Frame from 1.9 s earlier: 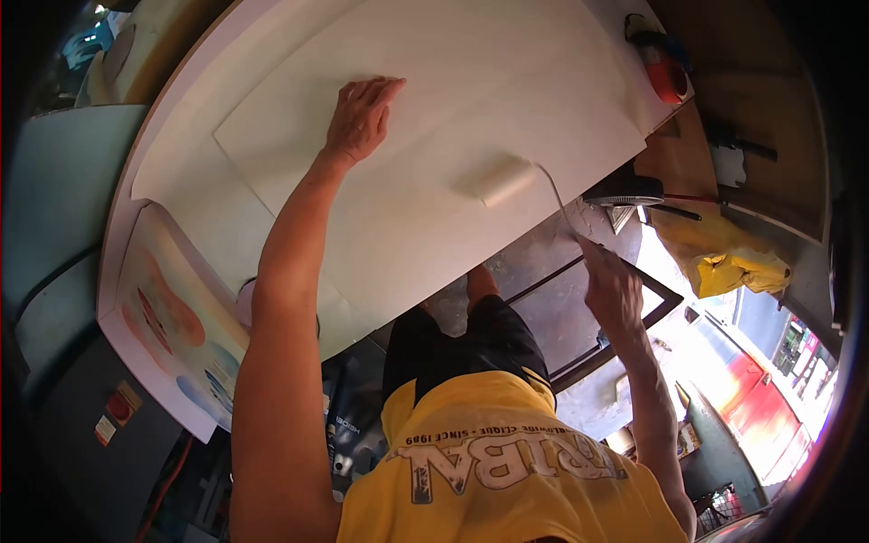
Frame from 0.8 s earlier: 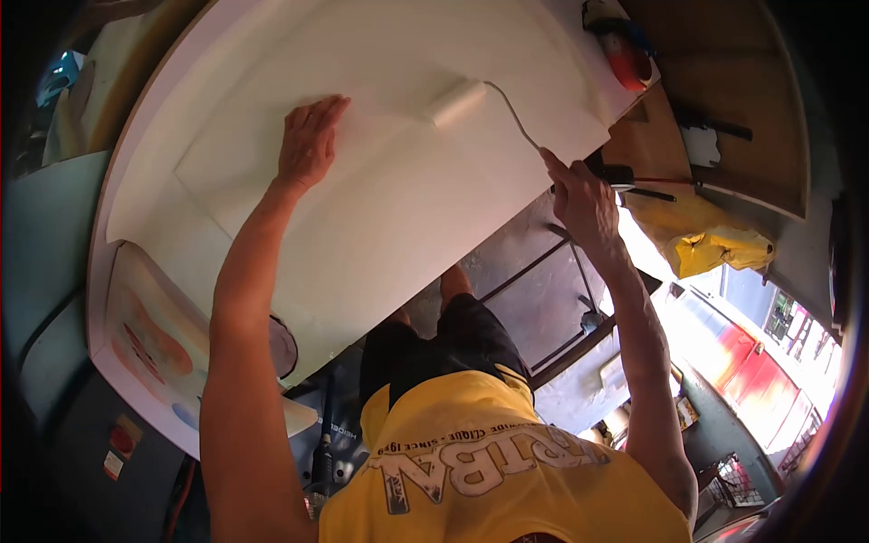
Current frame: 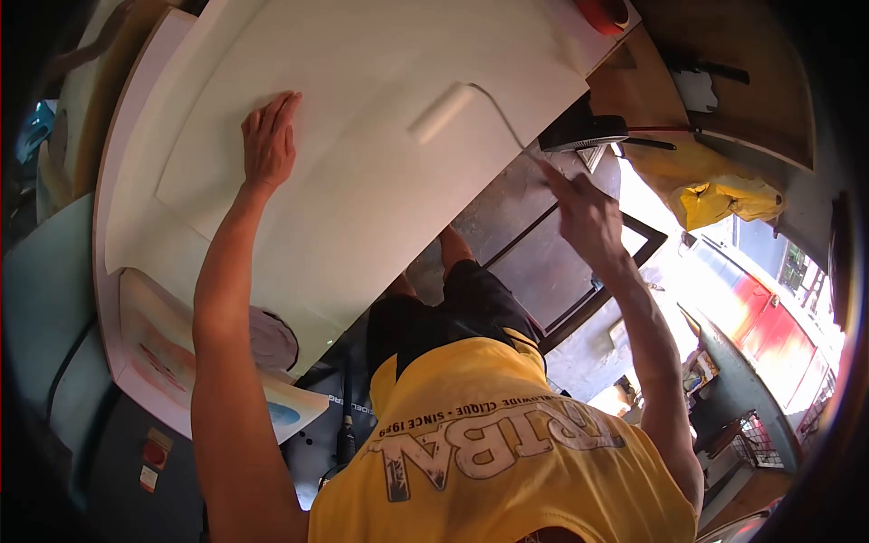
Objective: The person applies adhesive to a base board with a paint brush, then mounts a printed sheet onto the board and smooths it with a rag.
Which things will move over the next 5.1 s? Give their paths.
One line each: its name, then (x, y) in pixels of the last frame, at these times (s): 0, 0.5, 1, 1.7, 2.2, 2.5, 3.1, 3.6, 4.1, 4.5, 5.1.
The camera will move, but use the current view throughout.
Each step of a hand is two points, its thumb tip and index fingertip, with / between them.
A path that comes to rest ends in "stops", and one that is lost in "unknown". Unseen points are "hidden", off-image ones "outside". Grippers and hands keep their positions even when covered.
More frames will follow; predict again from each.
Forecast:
small white paint roller: (441, 113) (499, 199) (500, 207) (450, 27) (518, 108) (546, 136) (485, 12) (572, 141) (486, 27) (491, 0) (538, 53)
right hand: (563, 196)/(545, 166) (578, 277)/(570, 255) (586, 283)/(576, 261) (559, 92)/(546, 70) (614, 182)/(599, 153) (640, 209)/(631, 183) (595, 74)/(577, 50) (654, 201)/(649, 177) (604, 108)/(600, 101) (567, 79)/(566, 79) (601, 144)/(597, 142)

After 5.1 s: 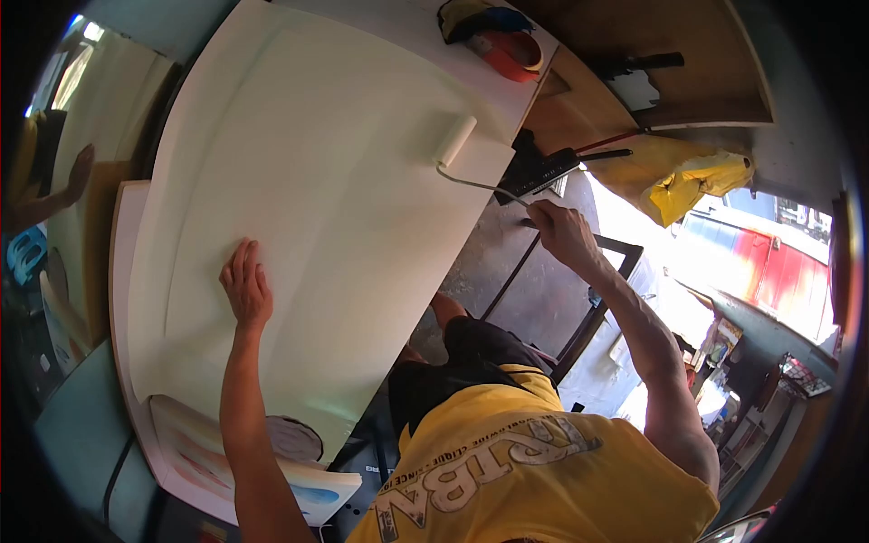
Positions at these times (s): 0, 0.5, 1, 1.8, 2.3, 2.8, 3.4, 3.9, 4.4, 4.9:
small white paint roller: (456, 141) (507, 190) (401, 94) (450, 128) (496, 164) (505, 200) (334, 228) (488, 284) (350, 311) (499, 310)
left hand: (256, 266)/(254, 243) (258, 266)/(255, 242) (258, 266)/(255, 244) (256, 267)/(255, 243) (256, 267)/(255, 242) (257, 266)/(253, 242) (257, 266)/(251, 245) (258, 263)/(251, 247) (254, 259)/(251, 244) (250, 286)/(240, 263)
right hand: (536, 214)/(533, 212) (578, 268)/(578, 262) (492, 162)/(490, 159) (530, 197)/(530, 195) (565, 235)/(564, 231) (574, 280)/(573, 269) (420, 295)/(426, 291) (532, 372)/(533, 362) (427, 367)/(428, 358) (558, 388)/(565, 380)

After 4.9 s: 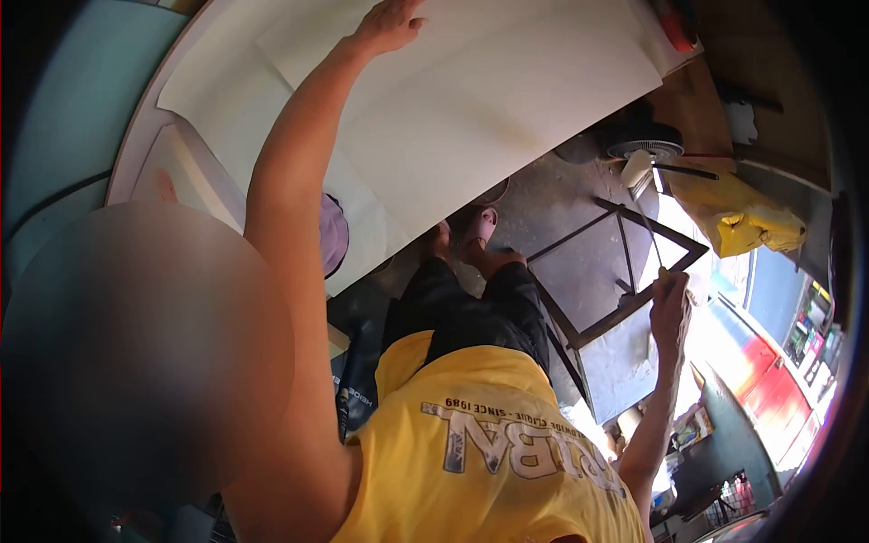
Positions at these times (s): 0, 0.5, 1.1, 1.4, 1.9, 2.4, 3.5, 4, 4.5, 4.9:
small white paint roller: (635, 168) (629, 63) (623, 6) (616, 9) (545, 29) (407, 102) outside (615, 8) (650, 86) outside
left hand: (421, 19)/outside (332, 77)/(340, 20) (333, 83)/(337, 18) (334, 81)/(337, 17) (334, 81)/(339, 18) (333, 82)/(333, 24) (333, 85)/(337, 22) stops
right hand: (660, 280)/(668, 273) (724, 90)/(722, 83) outside outside outside (473, 23)/(486, 18) (670, 56)/(670, 60) (679, 65)/(677, 65) (712, 151)/(712, 144) (646, 53)/(648, 54)

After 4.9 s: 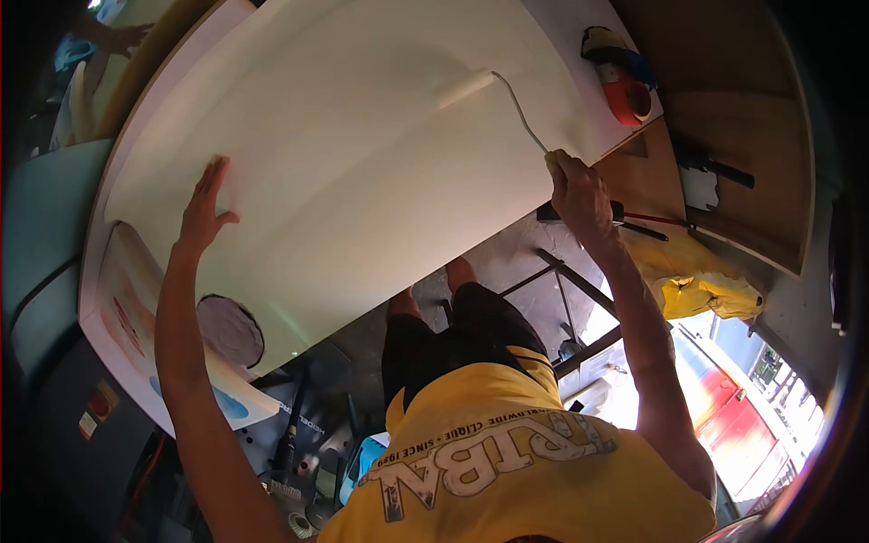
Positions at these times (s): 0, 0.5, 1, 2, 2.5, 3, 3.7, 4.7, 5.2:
small white paint roller: (466, 90) (525, 198) (418, 141) (545, 200) (537, 204) (335, 333) (350, 325) (365, 324) (343, 322)
right hand: (552, 165)/(557, 164) (594, 274)/(595, 265) (510, 212)/(512, 210) (523, 267)/(518, 272) (504, 268)/(510, 269) (325, 405)/(330, 407) (344, 392)/(347, 390) (450, 358)/(449, 344) unknown

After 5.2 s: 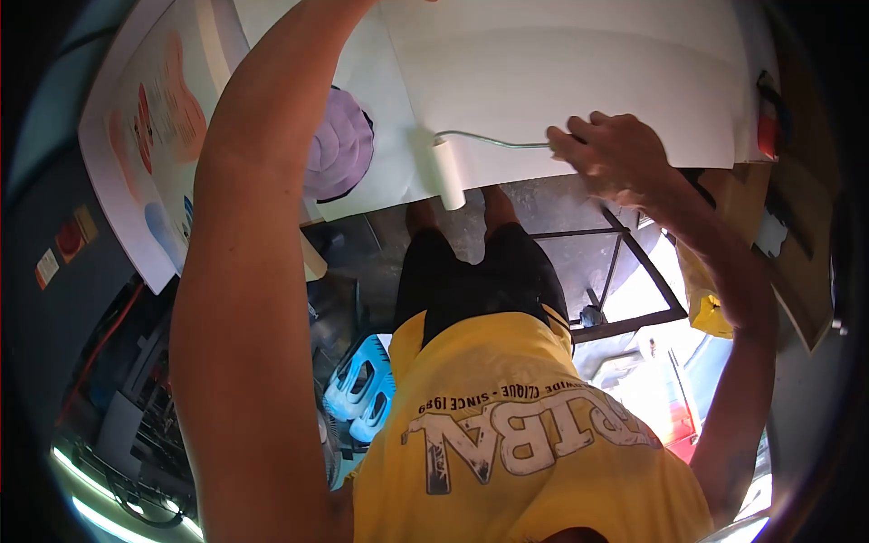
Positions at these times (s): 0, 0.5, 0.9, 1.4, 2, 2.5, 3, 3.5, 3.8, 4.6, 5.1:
small white paint roller: (530, 174) (502, 160) (638, 99) (469, 104) (720, 81) (654, 41) (588, 68) (446, 80) (542, 247) (610, 395) (615, 385)

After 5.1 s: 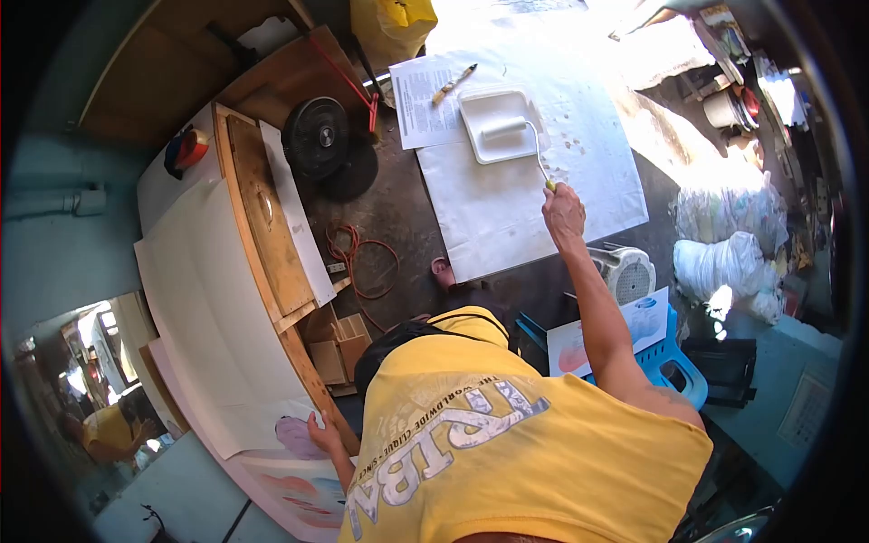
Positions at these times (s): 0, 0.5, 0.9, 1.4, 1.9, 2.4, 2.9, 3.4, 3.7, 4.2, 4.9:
printed sheet with blue and orange designs and white back: (224, 292) (224, 292) (224, 292) (224, 292) (246, 313) (186, 341) (190, 328) (198, 315) (198, 320) (201, 328) (201, 328)
round purple rag pad: (297, 436) (297, 436) (297, 436) (297, 436) (297, 436) (297, 436) (297, 436) (297, 436) (297, 436) (297, 439) (225, 376)
left hand: (323, 411)/(311, 412) (341, 420)/(332, 421) (354, 427)/(346, 428) (329, 445)/(325, 448) (295, 406)/(289, 406) (248, 381)/(231, 381) (209, 346)/(191, 347) (218, 350)/(207, 353) (231, 383)/(219, 390) (301, 438)/(296, 439) (230, 389)/(218, 393)
right hand: (547, 189)/(555, 194) (556, 194)/(564, 198) (548, 205)/(565, 190) (491, 179)/(504, 157) (244, 274)/(256, 278) (164, 322)/(169, 309) (189, 327)/(174, 328) (197, 310)/(183, 308) (186, 268)/(171, 268) (279, 415)/(272, 411) (235, 386)/(216, 390)

